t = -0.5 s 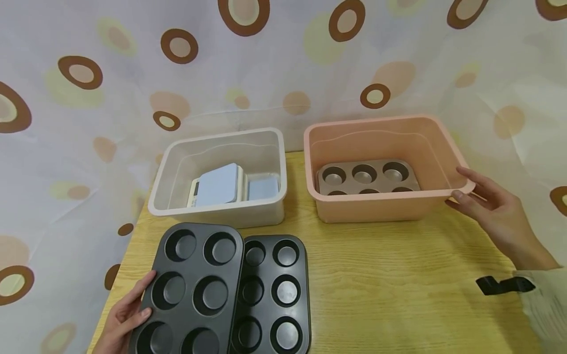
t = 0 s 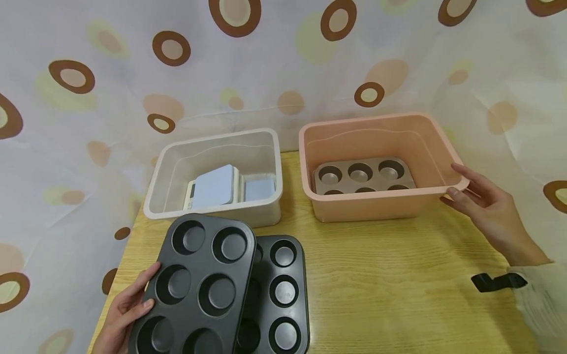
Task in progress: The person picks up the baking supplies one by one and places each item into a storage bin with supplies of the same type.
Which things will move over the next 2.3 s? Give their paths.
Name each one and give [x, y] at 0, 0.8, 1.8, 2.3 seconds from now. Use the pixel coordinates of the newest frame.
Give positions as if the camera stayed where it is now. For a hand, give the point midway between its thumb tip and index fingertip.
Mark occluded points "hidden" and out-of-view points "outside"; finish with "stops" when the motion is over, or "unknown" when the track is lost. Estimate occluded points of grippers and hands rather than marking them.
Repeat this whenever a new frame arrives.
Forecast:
dark gray six-cup muffin pan: [195, 289] [217, 256] [266, 217] [295, 198]
left hand: [168, 275] [191, 233] [246, 185] [274, 167]

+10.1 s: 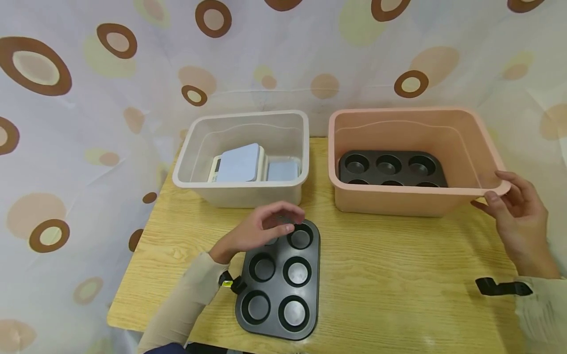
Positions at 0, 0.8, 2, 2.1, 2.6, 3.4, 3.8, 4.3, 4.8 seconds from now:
dark gray six-cup muffin pan: [279, 269] [279, 269] [280, 268] [279, 267] [277, 264] [284, 258] [294, 253] [315, 251] [321, 226]
left hand: [304, 220] [275, 236] [258, 272] [258, 269] [254, 260] [255, 245] [265, 236] [284, 230] [287, 207]

